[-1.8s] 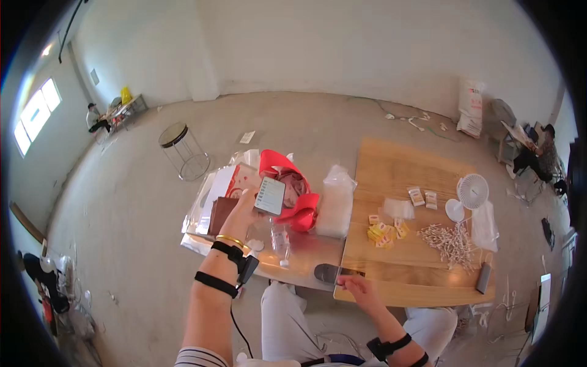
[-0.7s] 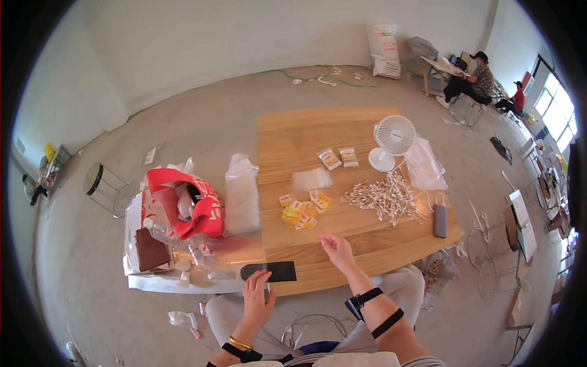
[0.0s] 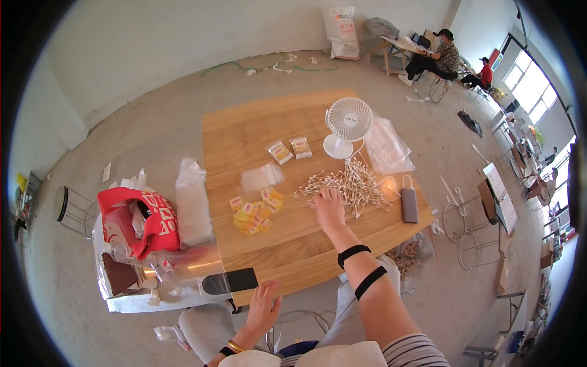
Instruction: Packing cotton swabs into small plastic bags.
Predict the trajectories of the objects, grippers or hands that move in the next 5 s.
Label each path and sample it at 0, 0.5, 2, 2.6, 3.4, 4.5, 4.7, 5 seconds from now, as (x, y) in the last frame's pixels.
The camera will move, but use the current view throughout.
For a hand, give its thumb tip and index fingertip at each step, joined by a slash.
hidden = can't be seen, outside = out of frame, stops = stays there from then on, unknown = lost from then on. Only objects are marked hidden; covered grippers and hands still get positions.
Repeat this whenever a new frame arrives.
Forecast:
bunch of cotton swabs: (325, 191) (291, 252) (294, 258) stops
left hand: (279, 299)/(278, 285) (278, 270)/(270, 249) (287, 275)/(283, 252) (289, 274)/(280, 249) (289, 271)/(285, 248) (284, 268)/(287, 256) stops
right hand: (317, 204)/(315, 199) (299, 252)/(297, 243) (306, 238)/(306, 236) (288, 209)/(299, 198) (304, 264)/(307, 259) (305, 255)/(303, 251) (306, 257)/(305, 254) (329, 246)/(329, 244)

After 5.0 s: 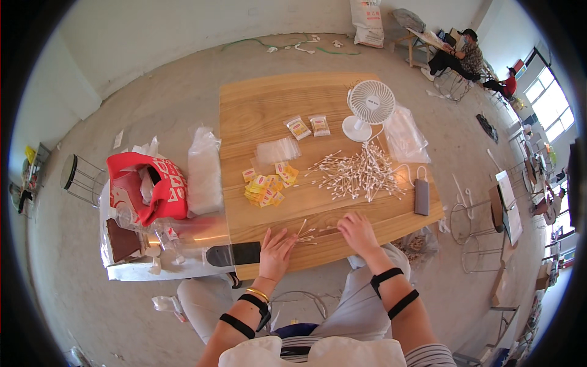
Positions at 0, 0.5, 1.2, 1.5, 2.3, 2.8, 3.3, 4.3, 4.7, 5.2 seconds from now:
bunch of cotton swabs: (305, 237) (298, 238) (290, 240) (291, 240) (294, 238) (293, 237) (294, 237) (294, 242) (295, 244) (289, 239)
small yellow label card: hidden hidden hidden hidden hidden (272, 215) (271, 215) (271, 215) (286, 199) (284, 200)
left hand: (292, 246)/(297, 236) (289, 246)/(287, 226) (288, 250)/(285, 227) (291, 251)/(280, 225) (293, 252)/(282, 226) (293, 252)/(280, 226) (292, 252)/(285, 228) (291, 253)/(289, 232) (292, 253)/(287, 230) (284, 248)/(275, 224)
right hand: (340, 228)/(341, 226) (305, 229)/(303, 226) (317, 210)/(318, 198) (321, 182)/(320, 176) (313, 187)/(310, 180) (312, 224)/(309, 215) (332, 220)/(333, 218) (298, 228)/(295, 223) (301, 209)/(291, 198) (275, 232)/(268, 223)

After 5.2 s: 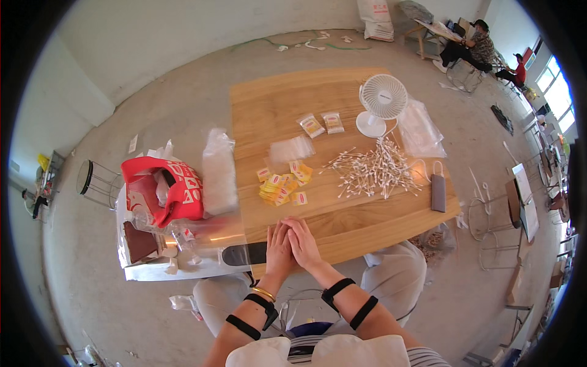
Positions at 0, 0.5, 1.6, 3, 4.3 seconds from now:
left hand: (301, 247)/(292, 223) (309, 239)/(297, 215) (310, 257)/(297, 228) (304, 257)/(294, 224) (316, 258)/(297, 230)
right hand: (291, 231)/(284, 222) (327, 222)/(323, 215) (320, 228)/(316, 218) unknown

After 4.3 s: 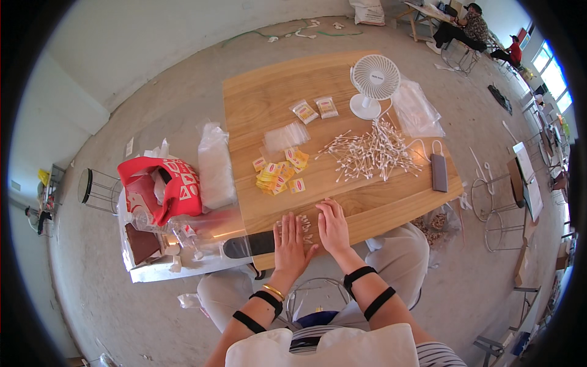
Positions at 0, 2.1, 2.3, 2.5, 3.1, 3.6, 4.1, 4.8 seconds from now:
bunch of cotton swabs: (301, 229) (298, 216) (299, 216) (300, 217) (300, 223) (291, 222) (297, 223) (297, 223)

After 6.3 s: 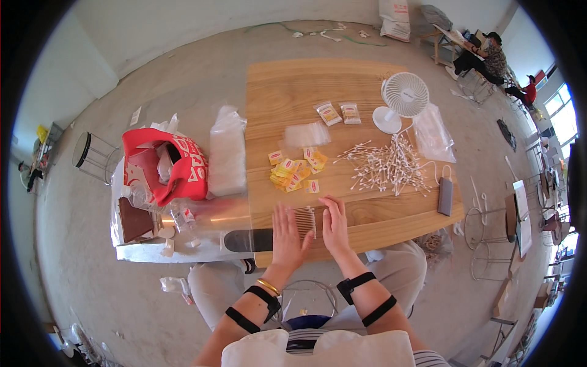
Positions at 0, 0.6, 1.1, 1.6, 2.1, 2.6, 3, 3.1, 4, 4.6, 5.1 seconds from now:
bunch of cotton swabs: (304, 222) (306, 222) (305, 223) (301, 221) (301, 222) (306, 230) (306, 231) (308, 232) (301, 234) stops
left hand: (312, 231)/(293, 205) (313, 231)/(296, 202) (322, 236)/(300, 206) (299, 251)/(281, 223) (306, 259)/(297, 231) (315, 253)/(300, 225) (314, 251)/(301, 222) (314, 251)/(301, 223) (307, 252)/(297, 225) (304, 252)/(292, 224) (303, 248)/(280, 221)
right hand: (327, 211)/(322, 200) (339, 216)/(335, 203) (333, 221)/(329, 209) (327, 223)/(324, 212) (311, 229)/(305, 217) (315, 225)/(308, 216) (315, 227)/(308, 220) (316, 226)/(310, 219) (310, 238)/(309, 220) (303, 252)/(315, 221) unknown

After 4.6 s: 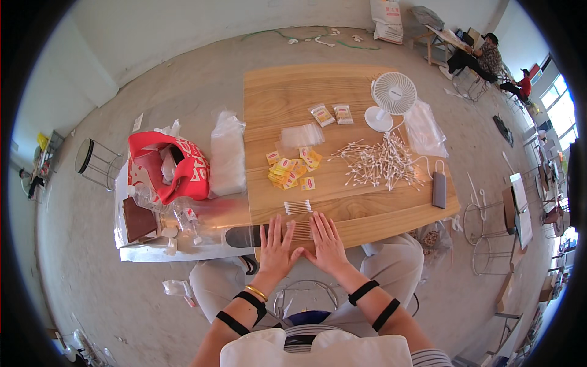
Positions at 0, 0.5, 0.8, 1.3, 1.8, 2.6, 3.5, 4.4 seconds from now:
small yellow label card: (307, 183) (307, 183) (307, 183) (307, 183) (307, 183) (284, 231) (290, 227) hidden
left hand: (302, 248)/(289, 221) (301, 244)/(278, 219) (304, 246)/(281, 221) (304, 251)/(289, 223) (299, 185)/(297, 175) (279, 230)/(277, 225) (292, 230)/(286, 223) (250, 237)/(245, 236)

